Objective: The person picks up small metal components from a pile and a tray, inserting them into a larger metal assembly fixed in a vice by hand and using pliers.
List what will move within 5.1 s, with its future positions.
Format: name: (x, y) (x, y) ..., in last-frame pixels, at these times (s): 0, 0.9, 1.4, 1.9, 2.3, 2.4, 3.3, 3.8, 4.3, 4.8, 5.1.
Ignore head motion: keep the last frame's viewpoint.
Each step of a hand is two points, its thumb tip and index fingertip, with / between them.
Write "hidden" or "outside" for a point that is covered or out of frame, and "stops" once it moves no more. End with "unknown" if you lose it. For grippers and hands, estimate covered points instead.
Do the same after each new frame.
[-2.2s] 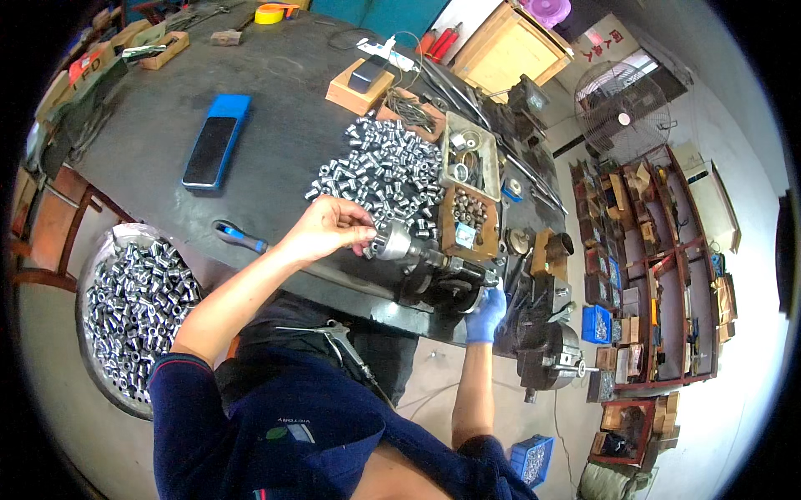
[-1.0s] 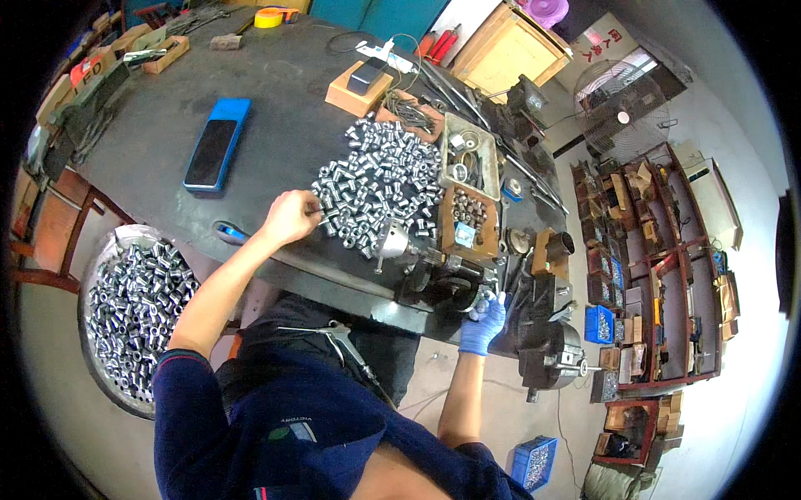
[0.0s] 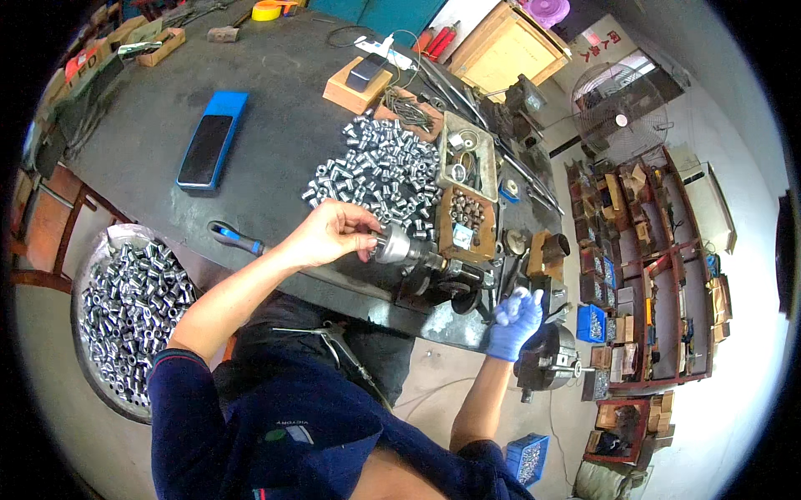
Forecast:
hand crank handle: (511, 306) (511, 264) (487, 317) (514, 279) (518, 271) (517, 271) (516, 271) (519, 275) (511, 255) (488, 318) (488, 260)
left hand: (374, 242)/(380, 235) (369, 248)/(380, 234) (378, 244)/(381, 235) (376, 240)/(375, 241) (389, 226)/(377, 235) (387, 223)/(373, 238) (381, 222)/(369, 238) (384, 222)/(376, 239) (389, 224)/(379, 238) (380, 220)/(379, 243) (375, 218)/(365, 246)
right hand: (544, 294)/(521, 292) (544, 249)/(525, 247) (514, 301)/(495, 302) (548, 260)/(531, 262) (546, 257)/(534, 256) (546, 257)/(533, 256) (541, 252)/(529, 257) (545, 257)/(535, 260) (528, 236)/(521, 243) (515, 299)/(500, 305) (503, 241)/(494, 249)

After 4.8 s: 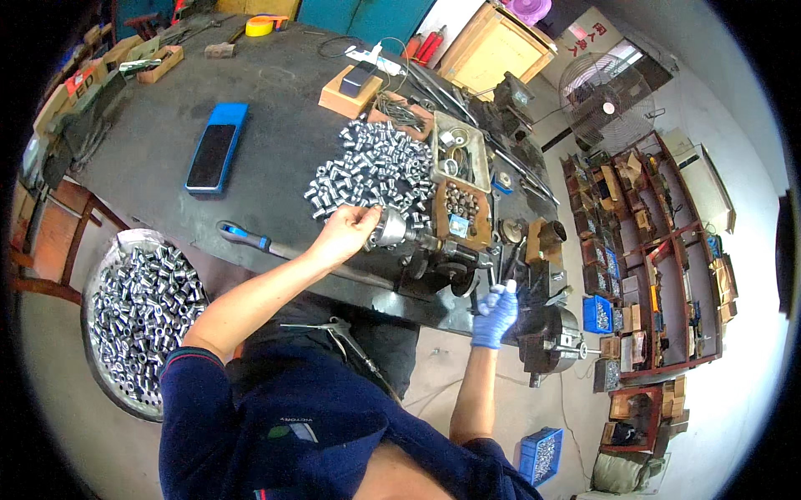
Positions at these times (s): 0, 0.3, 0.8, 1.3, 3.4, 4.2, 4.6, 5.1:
hand crank handle: (491, 302) (487, 248) (489, 302) (478, 284) (498, 303) (520, 272) (515, 267) (510, 255)
small silver metal fitting: (374, 222) (372, 220) (207, 250) hidden hidden hidden hidden hidden
left hand: (379, 209)/(379, 231) (375, 208)/(366, 234) (202, 236)/(203, 256) (250, 217)/(250, 209) (376, 236)/(386, 219) (337, 316)/(349, 301) (326, 242)/(350, 221) (380, 213)/(364, 227)
right hand: (515, 283)/(501, 289) (500, 229)/(492, 237) (517, 286)/(502, 288) (494, 267)/(484, 267) (524, 284)/(507, 290) (549, 257)/(532, 256) (547, 252)/(525, 251) (540, 237)/(524, 242)

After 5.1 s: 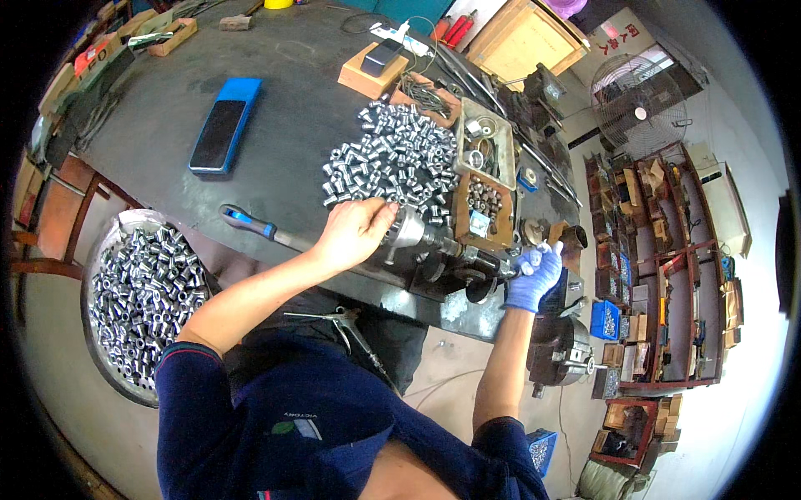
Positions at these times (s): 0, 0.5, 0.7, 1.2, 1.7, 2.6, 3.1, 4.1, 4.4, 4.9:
hand crank handle: (529, 261) (493, 288) (496, 304) (520, 250) (491, 289) (495, 288) (492, 298) (495, 307) (527, 293) (502, 276)
left hand: (396, 208)/(378, 222) (399, 208)/(388, 219) (397, 207)/(387, 220) (399, 202)/(387, 230) (392, 204)/(384, 227) (357, 261)/(358, 252) (407, 265)/(416, 253) (386, 228)/(394, 216) (383, 230)/(396, 216) (390, 230)/(397, 216)
right hand: (563, 245)/(546, 249) (514, 274)/(502, 272) (522, 285)/(508, 289) (541, 235)/(533, 237) (513, 276)/(503, 274) (512, 274)/(505, 278) (512, 285)/(500, 290) (522, 292)/(507, 295) (562, 278)/(540, 280) (510, 256)/(502, 253)

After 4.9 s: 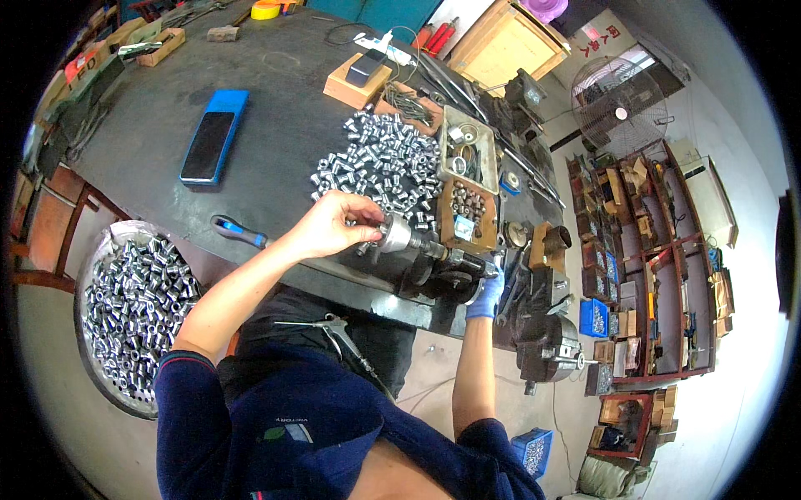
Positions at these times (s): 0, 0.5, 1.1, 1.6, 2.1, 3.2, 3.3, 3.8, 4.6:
hand crank handle: (487, 278) (496, 260) (479, 291) (513, 299) (481, 290) (516, 285) (511, 257) (487, 264) (489, 262)
small silver metal fitting: (379, 229) (384, 228) (374, 229) (186, 267) hidden hidden hidden hidden hidden
small silver metal fitting: hidden hidden hidden hidden (368, 239) (375, 230) (377, 230) (379, 228) (366, 223)
left hand: (377, 237)/(383, 223) (385, 229)/(387, 224) (372, 224)/(372, 221) (182, 265)/(179, 263) (361, 262)/(355, 254) (369, 235)/(380, 222) (371, 237)/(382, 222) (380, 231)/(383, 227) (359, 219)/(358, 220)
right hand: (494, 258)/(486, 255) (509, 240)/(500, 245) (496, 268)/(485, 269) (547, 288)/(527, 284) (499, 275)/(489, 275) (546, 274)/(526, 277) (541, 243)/(526, 247) (500, 242)/(490, 246) (506, 241)/(496, 245)

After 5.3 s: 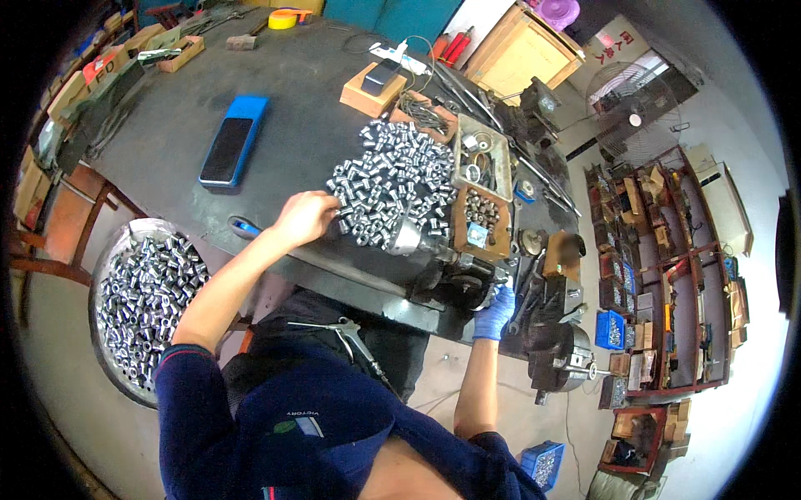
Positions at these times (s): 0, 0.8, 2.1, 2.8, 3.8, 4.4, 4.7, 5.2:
hand crank handle: (491, 296) (491, 307) (490, 299) (494, 306) (491, 294) (492, 305) (491, 306) (512, 318)
small silver metal fitting: (335, 206) (389, 231) (388, 235) (384, 232) hidden hidden hidden hidden
small silver metal fitting: hidden hidden hidden hidden (331, 195) (386, 231) stops
left hand: (328, 216)/(332, 207) (388, 234)/(393, 227) (389, 237)/(392, 231) (381, 225)/(384, 225) (334, 206)/(329, 198) (378, 235)/(387, 223) (388, 236)/(393, 229) (386, 237)/(393, 231)
right hand: (509, 280)/(502, 283) (515, 295)/(505, 293) (506, 281)/(495, 278) (517, 288)/(505, 289) (508, 276)/(500, 276) (509, 291)/(501, 286) (513, 291)/(504, 293) (543, 300)/(524, 301)

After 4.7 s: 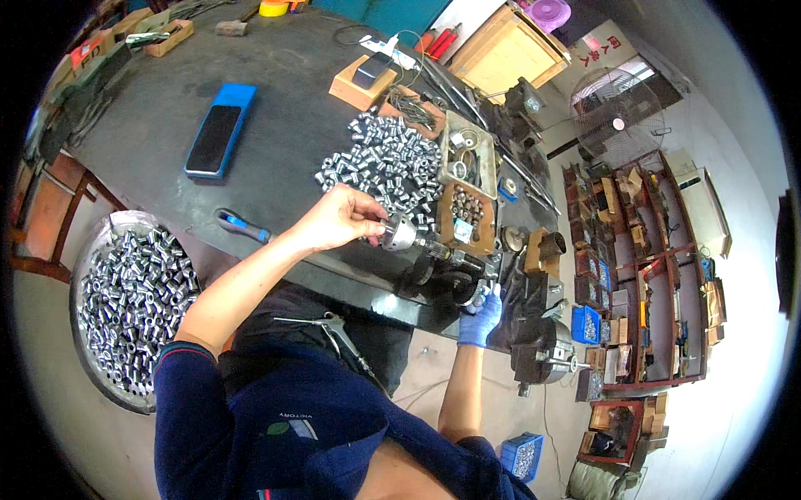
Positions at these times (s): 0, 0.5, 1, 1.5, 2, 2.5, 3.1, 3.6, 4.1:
hand crank handle: (477, 301) (499, 313) (502, 309) (485, 270) (476, 295) (513, 297) (514, 266) (475, 292) (477, 300)
left hand: (383, 232)/(387, 225) (381, 232)/(387, 226) (379, 232)/(387, 224) (384, 238)/(390, 223) (384, 228)/(384, 229) (380, 217)/(370, 237) (265, 227)/(263, 226) (317, 237)/(315, 220) (361, 227)/(364, 220)
right hand: (498, 287)/(490, 289) (529, 295)/(510, 296) (532, 292)/(514, 295) (503, 253)/(492, 257) (495, 276)/(484, 277) (544, 287)/(525, 285) (538, 255)/(525, 254) (494, 277)/(487, 279) (499, 285)/(487, 281)

